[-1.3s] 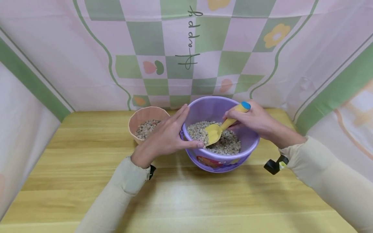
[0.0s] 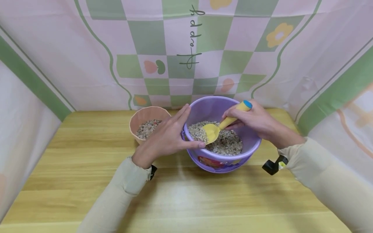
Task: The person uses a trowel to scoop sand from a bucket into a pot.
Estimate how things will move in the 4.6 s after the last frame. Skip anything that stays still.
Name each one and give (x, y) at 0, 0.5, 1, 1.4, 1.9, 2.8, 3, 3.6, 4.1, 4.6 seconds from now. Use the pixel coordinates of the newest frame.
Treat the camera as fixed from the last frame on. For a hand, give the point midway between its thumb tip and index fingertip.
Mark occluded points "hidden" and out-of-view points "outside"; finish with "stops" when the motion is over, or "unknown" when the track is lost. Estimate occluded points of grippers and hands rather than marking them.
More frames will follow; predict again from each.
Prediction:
yellow plastic trowel with blue tip: (224, 124) (223, 123) (223, 124) (224, 123) (225, 121) (230, 120) (232, 119) (239, 118) (244, 114) (244, 111)
right hand: (231, 116) (232, 115) (233, 115) (234, 115) (236, 113) (244, 111) (248, 109) (258, 107) (265, 104) (263, 100)

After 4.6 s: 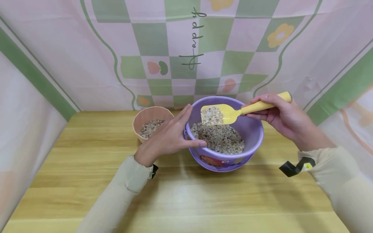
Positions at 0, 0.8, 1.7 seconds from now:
yellow plastic trowel with blue tip: (245, 111) (244, 102) (228, 94)
left hand: (207, 122) (190, 121) (160, 119)
right hand: (264, 100) (264, 91) (245, 81)

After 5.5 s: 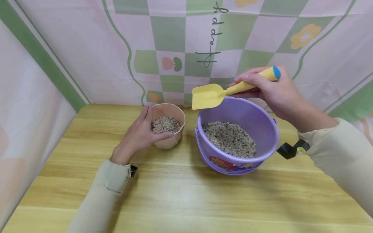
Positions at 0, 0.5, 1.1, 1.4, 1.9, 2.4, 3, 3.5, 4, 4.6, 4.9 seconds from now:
yellow plastic trowel with blue tip: (233, 90) (248, 94) (257, 103) (258, 109) (260, 114) (258, 118) (258, 121) (253, 123) (250, 124) stops
right hand: (246, 78) (263, 85) (274, 95) (274, 101) (275, 108) (269, 111) (268, 113) (262, 114) (257, 117) (259, 120) (263, 124)

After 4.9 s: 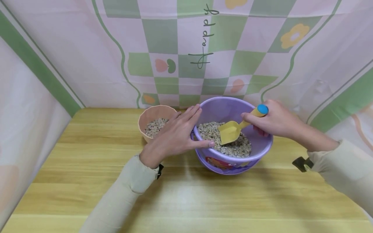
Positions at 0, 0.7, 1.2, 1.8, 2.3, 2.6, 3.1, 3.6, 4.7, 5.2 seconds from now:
yellow plastic trowel with blue tip: (242, 125) (240, 125) (239, 125) (236, 125) (235, 125) (234, 124) stops
right hand: (257, 123) (252, 121) (249, 119) (245, 119) (244, 118) (242, 118) (243, 118) (241, 118) (243, 119) (245, 118)

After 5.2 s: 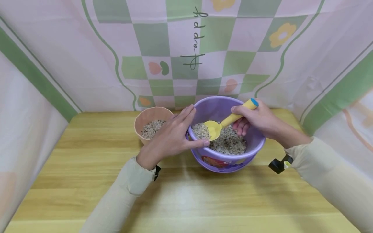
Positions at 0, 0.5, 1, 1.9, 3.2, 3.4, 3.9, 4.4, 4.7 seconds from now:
yellow plastic trowel with blue tip: (226, 122) (226, 121) (228, 120) (232, 118) (245, 114) (246, 113) (245, 108) (236, 104) (229, 103)
right hand: (237, 116) (239, 115) (241, 114) (249, 111) (265, 108) (265, 106) (266, 101) (255, 95) (248, 94)

